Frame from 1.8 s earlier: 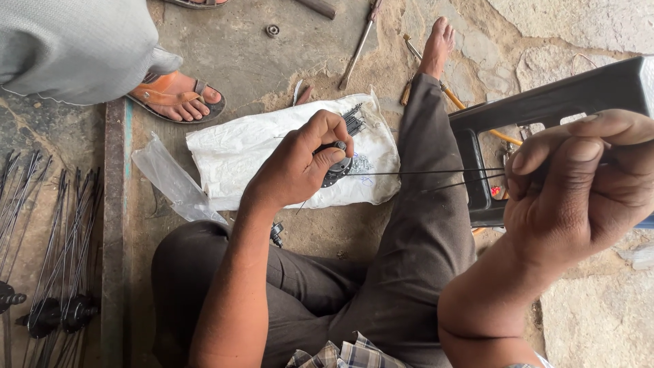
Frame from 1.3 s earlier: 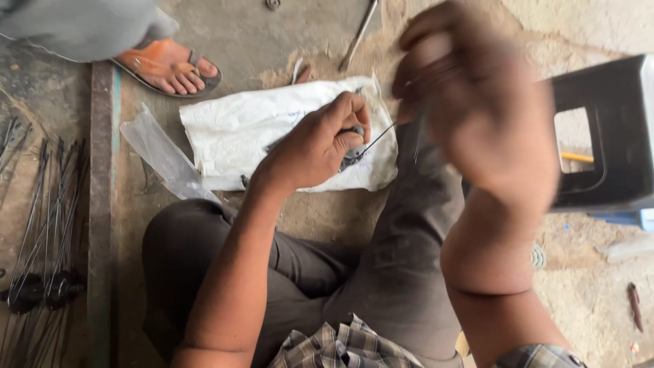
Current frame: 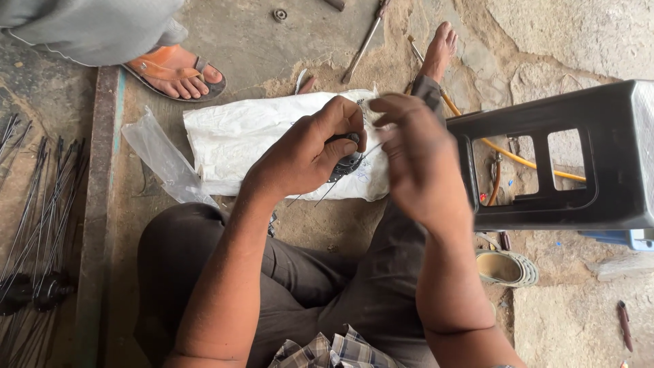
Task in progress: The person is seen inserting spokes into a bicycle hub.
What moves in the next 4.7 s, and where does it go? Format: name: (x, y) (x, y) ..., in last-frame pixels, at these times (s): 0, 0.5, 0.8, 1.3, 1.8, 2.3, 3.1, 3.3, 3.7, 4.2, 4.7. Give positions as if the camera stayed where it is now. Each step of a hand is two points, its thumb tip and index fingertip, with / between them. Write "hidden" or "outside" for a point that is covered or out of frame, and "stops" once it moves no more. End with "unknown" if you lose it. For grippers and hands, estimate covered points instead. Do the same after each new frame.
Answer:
black bicycle hub: (345, 158) (338, 153) (338, 148) (317, 153) (327, 164) (320, 157) (313, 142) (311, 142) (314, 142) stops
small bunch of black spokes: hidden hidden hidden (359, 127) (357, 154) (474, 114) (483, 163) (476, 158) (477, 156) (405, 150) (466, 168)
left hand: (359, 143)/(355, 128) (350, 133)/(345, 121) (341, 135)/(338, 117) (318, 130)/(313, 117) (333, 146)/(329, 133) (320, 138)/(314, 124) (324, 123)/(315, 110) (325, 124)/(316, 111) (327, 124)/(316, 111) (329, 127)/(321, 110) (337, 132)/(322, 112)
right hand: (390, 122)/(390, 98) (363, 134)/(360, 141) (342, 133)/(352, 144) (364, 114)/(359, 115) (372, 138)/(370, 134) (483, 100)/(485, 97) (512, 157)/(522, 148) (504, 159)/(513, 146) (493, 153)/(499, 144) (396, 163)/(392, 166) (455, 166)/(465, 156)

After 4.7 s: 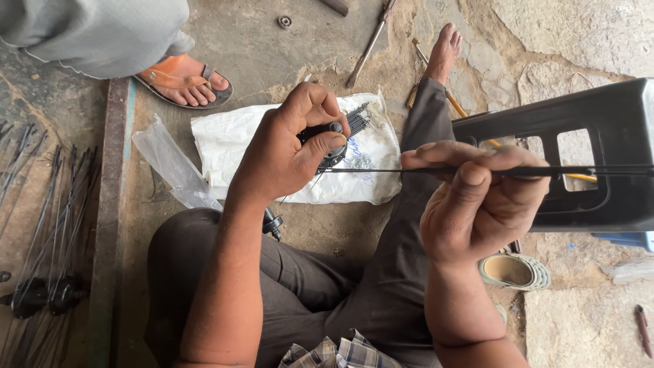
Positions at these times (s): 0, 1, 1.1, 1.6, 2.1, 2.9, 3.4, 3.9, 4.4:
small bunch of black spokes: (485, 171) (480, 151) (481, 152) (487, 143) (470, 152) (487, 153) (484, 147) (416, 149) (487, 165)
right hand: (474, 169)/(483, 159) (492, 146)/(493, 137) (496, 145)/(497, 135) (512, 133)/(509, 127) (466, 150)/(468, 141) (490, 144)/(489, 141) (490, 137)/(488, 134) (406, 167)/(404, 159) (509, 154)/(516, 147)

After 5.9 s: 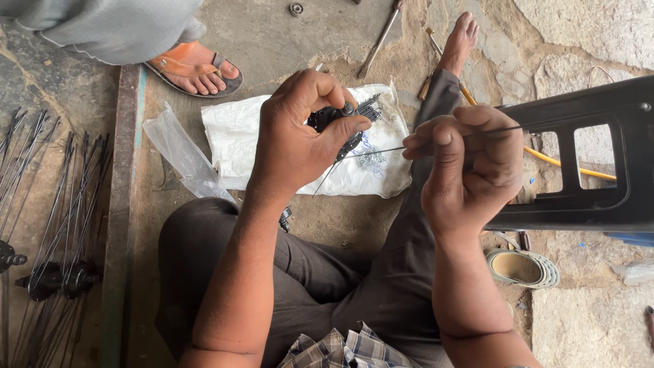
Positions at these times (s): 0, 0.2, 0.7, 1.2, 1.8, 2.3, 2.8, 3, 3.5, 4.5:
black bicycle hub: (336, 127) (336, 126) (349, 137) (334, 130) (333, 129) (321, 121) (314, 114) (313, 115) (315, 113) (322, 117)
small bunch of black spokes: (450, 140) (443, 139) (411, 137) hidden hidden hidden hidden hidden hidden hidden
small bunch of black spokes: hidden hidden hidden hidden hidden (500, 74) (479, 91) (472, 92) (389, 126) (458, 107)
left hand: (372, 119)/(337, 107) (372, 120)/(338, 106) (382, 134)/(355, 121) (366, 123)/(334, 112) (361, 117)/(328, 106) (355, 110)/(318, 104) (349, 105)/(311, 99) (348, 104)/(311, 101) (351, 106)/(314, 101) (354, 109)/(321, 104)
right hand: (446, 128)/(459, 121) (440, 127)/(453, 120) (432, 115)/(442, 103) (360, 126)/(358, 135) (352, 124)/(349, 132) (494, 67)/(492, 64) (443, 92)/(446, 93) (435, 95)/(439, 89) (383, 143)/(379, 133) (411, 115)/(414, 106)

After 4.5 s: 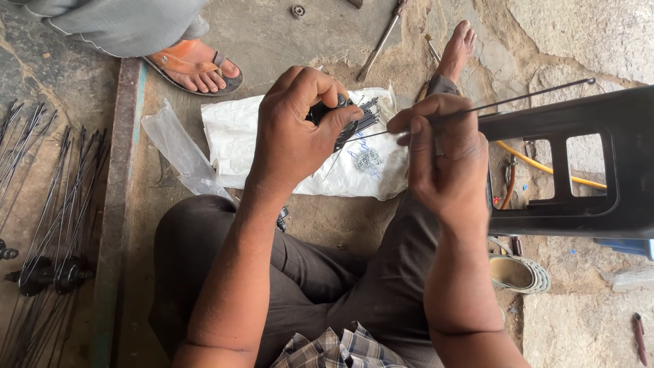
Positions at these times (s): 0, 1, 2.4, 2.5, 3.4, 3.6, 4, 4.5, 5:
small bunch of black spokes: hidden hidden hidden hidden (483, 84) (481, 86) (392, 110) hidden hidden
left hand: (362, 109)/(330, 102) (365, 108)/(330, 102) (359, 106)/(323, 101) (355, 105)/(322, 102) (354, 103)/(319, 99) (356, 103)/(321, 101) (353, 103)/(318, 99) (356, 107)/(320, 102) (356, 101)/(315, 92)
right hand: (419, 117)/(422, 108) (415, 111)/(405, 109) (347, 134)/(342, 142) (348, 133)/(344, 142) (415, 107)/(424, 100) (406, 110)/(417, 103) (387, 126)/(387, 125) (344, 147)/(365, 102) (295, 165)/(336, 92)

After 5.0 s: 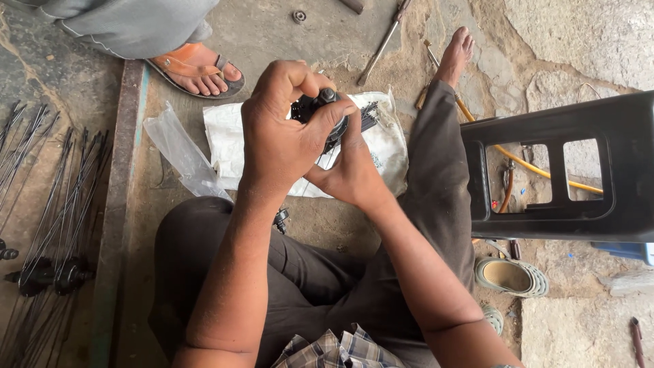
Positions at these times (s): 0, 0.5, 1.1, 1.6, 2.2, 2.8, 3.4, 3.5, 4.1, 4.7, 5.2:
black bicycle hub: (319, 112) (312, 109) (307, 106) (320, 124) (399, 77) (401, 181) (393, 169) (399, 179) (411, 154) (506, 271) (447, 201)
left hand: (352, 100)/(311, 91) (344, 94)/(306, 87) (343, 90)/(301, 81) (316, 72)/(284, 55) (340, 121)/(407, 158) (314, 92)/(332, 95) (290, 75)/(303, 90) (284, 71)/(300, 88) (270, 67)/(293, 89) (534, 36)/(540, 133) outside/(612, 40)
right hand: (293, 164)/(333, 92) (284, 158)/(334, 104) (291, 153)/(302, 127) (352, 210)/(355, 221) (418, 195)/(412, 207) (399, 270)/(401, 273) (360, 287)/(366, 273) (366, 288)/(369, 252) (401, 243)/(399, 248) (361, 286)/(372, 267) (383, 275)/(384, 258)

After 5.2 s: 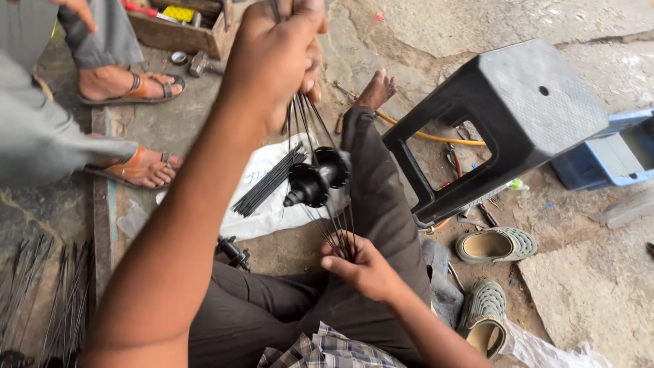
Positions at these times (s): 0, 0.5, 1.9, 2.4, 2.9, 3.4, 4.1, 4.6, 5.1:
black bicycle hub: (317, 178) (276, 237) (248, 188) (251, 187) (255, 188) (255, 190) stops
small bunch of black spokes: hidden hidden hidden hidden (333, 143) (310, 162) (308, 158) (305, 157) (310, 155)
left hand: outside/(315, 34) (228, 99)/(251, 96) (185, 122)/(207, 130) (190, 119)/(213, 130) (194, 127)/(215, 137) (194, 130)/(216, 141) stops
right hand: (324, 264)/(325, 250) (328, 302)/(327, 307) (301, 158)/(313, 169) (302, 151)/(302, 159) (331, 135)/(334, 138) (296, 166)/(301, 158) (293, 164)/(297, 157) (290, 167)/(290, 162) (296, 162)/(296, 158)

